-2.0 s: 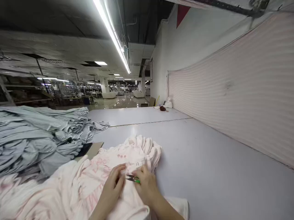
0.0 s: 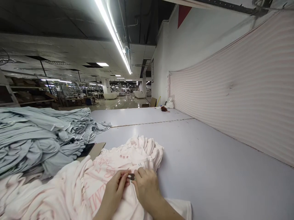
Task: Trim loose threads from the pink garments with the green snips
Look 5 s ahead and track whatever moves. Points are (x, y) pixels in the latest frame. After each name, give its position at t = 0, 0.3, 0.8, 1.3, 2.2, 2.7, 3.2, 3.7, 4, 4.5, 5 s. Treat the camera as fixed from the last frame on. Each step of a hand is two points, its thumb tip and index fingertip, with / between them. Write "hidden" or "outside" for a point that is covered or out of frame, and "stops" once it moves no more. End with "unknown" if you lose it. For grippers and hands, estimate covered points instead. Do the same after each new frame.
green thread snips: (132, 177) (132, 176) (138, 174) (139, 173) (149, 169) (141, 187) (133, 184) (135, 181) (130, 185) (131, 180) (143, 176)
pale pink printed garment: (129, 197) (129, 198) (134, 196) (136, 196) (134, 199) (131, 202) (126, 206) (128, 205) (126, 208) (127, 208) (133, 205)
left hand: (129, 173)/(130, 174) (128, 172)/(130, 174) (126, 178)/(131, 168) (128, 178)/(132, 175) (128, 182)/(131, 180) (125, 182)/(128, 180) (126, 182)/(129, 179) (124, 183)/(127, 177) (125, 185)/(127, 180) (123, 185)/(126, 174) (126, 190)/(127, 178)
right hand: (134, 181)/(134, 178) (136, 179)/(134, 179) (138, 176)/(137, 178) (137, 177)/(135, 176) (142, 168)/(142, 173) (140, 190)/(135, 184) (138, 185)/(133, 182) (138, 183)/(134, 183) (136, 188)/(131, 188) (136, 183)/(130, 181) (136, 173)/(135, 179)

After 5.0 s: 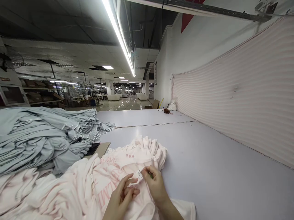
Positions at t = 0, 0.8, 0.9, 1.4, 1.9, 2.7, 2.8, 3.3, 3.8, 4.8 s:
green thread snips: (149, 174) (170, 168) (184, 164) (146, 191) (152, 199) (142, 198) (150, 194) (150, 211) (151, 186) (140, 185)
pale pink printed garment: (140, 200) (146, 199) (146, 199) (142, 205) (138, 209) (136, 210) (136, 209) (137, 202) (137, 201) (130, 206)
left hand: (134, 186)/(134, 176) (141, 186)/(141, 185) (140, 184)/(140, 183) (137, 191)/(140, 188) (131, 203)/(133, 193) (128, 198)/(130, 184) (127, 197)/(127, 183) (129, 189)/(130, 177) (139, 175)/(136, 186) unknown
right hand: (143, 171)/(142, 176) (165, 163)/(164, 169) (175, 160)/(173, 167) (141, 192)/(136, 190) (144, 208)/(144, 200) (145, 202)/(141, 201) (146, 194)/(145, 185) (151, 217)/(144, 213) (147, 191)/(145, 183) (135, 196)/(136, 186)

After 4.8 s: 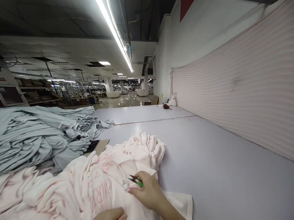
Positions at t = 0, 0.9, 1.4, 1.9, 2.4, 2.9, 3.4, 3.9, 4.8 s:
green thread snips: (136, 180) (144, 167) (135, 159) (129, 163) (135, 161) (143, 165) (139, 172) (137, 173) (134, 174)
pale pink printed garment: (131, 159) (129, 184) (127, 179) (123, 178) (125, 179) (128, 179) (125, 182) (128, 184) (126, 185)
right hand: (132, 191)/(133, 181) (139, 166)/(139, 163) (130, 159)/(130, 164) (132, 165)/(128, 161) (131, 166)/(129, 158) (136, 164)/(137, 167) (134, 177)/(132, 166) (134, 170)/(132, 176) (135, 175)/(132, 173)

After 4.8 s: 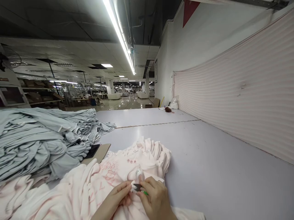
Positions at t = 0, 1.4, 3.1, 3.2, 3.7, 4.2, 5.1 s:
green thread snips: (141, 189) (147, 181) (149, 176) (149, 177) (149, 182) (139, 184) (143, 193)
pale pink printed garment: (133, 203) (136, 198) (140, 201) hidden hidden hidden hidden
pale pink printed garment: hidden hidden (133, 174) (136, 182) (136, 181) (131, 187) (132, 188)
left hand: (132, 185)/(134, 190) (131, 174)/(132, 170) (138, 193)/(135, 199) (132, 175)/(133, 176) (125, 172)/(129, 172) (123, 179)/(125, 182) (134, 172)/(134, 175)
right hand: (142, 191)/(138, 188) (144, 182)/(142, 179) (149, 177)/(147, 176) (147, 179)/(146, 175) (147, 184)/(145, 183) (135, 187)/(129, 182) (147, 195)/(140, 195)

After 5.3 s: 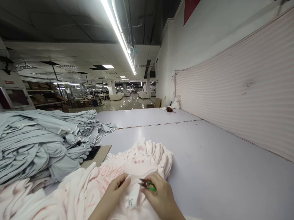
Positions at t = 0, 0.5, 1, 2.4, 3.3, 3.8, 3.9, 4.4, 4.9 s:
green thread snips: (148, 185) (142, 183) (146, 189) (149, 161) (140, 162) (140, 162) (142, 162) (150, 168) (153, 166)
pale pink printed garment: (132, 197) (132, 199) (135, 204) (143, 199) hidden hidden hidden hidden hidden
pale pink printed garment: hidden hidden hidden (133, 173) (136, 177) (136, 176) (137, 177) (140, 180) (143, 180)
left hand: (133, 177)/(133, 186) (131, 185)/(132, 186) (125, 192)/(129, 193) (137, 210)/(139, 218) (133, 161)/(136, 164) (134, 161)/(136, 164) (133, 160)/(135, 162) (139, 166)/(139, 166) (143, 165)/(140, 170)
right hand: (144, 191)/(141, 185) (138, 183)/(133, 184) (140, 190)/(135, 190) (146, 166)/(146, 161) (142, 165)/(140, 164) (142, 164)/(140, 165) (145, 163)/(142, 163) (148, 169)/(147, 168) (149, 166)/(148, 169)

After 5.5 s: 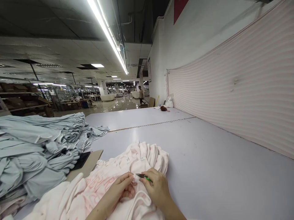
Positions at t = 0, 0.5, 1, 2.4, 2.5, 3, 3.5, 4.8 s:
green thread snips: (145, 177) (147, 183) (148, 162) (151, 178) (149, 180) (140, 180) (145, 179) (135, 172)
pale pink printed garment: (137, 192) (134, 193) (139, 187) (138, 193) (137, 194) (133, 197) (135, 198) (139, 200)
left hand: (137, 176)/(134, 183) (131, 175)/(127, 162) (133, 184)/(133, 177) (134, 179)/(133, 180) (135, 177)/(131, 175) (130, 179)/(129, 175) (133, 180)/(131, 175) (136, 202)/(134, 205)
right hand: (143, 178)/(139, 177) (144, 185)/(140, 181) (146, 166)/(146, 163) (147, 180)/(143, 176) (145, 182)/(142, 177) (142, 184)/(138, 180) (144, 182)/(140, 181) (134, 178)/(133, 172)

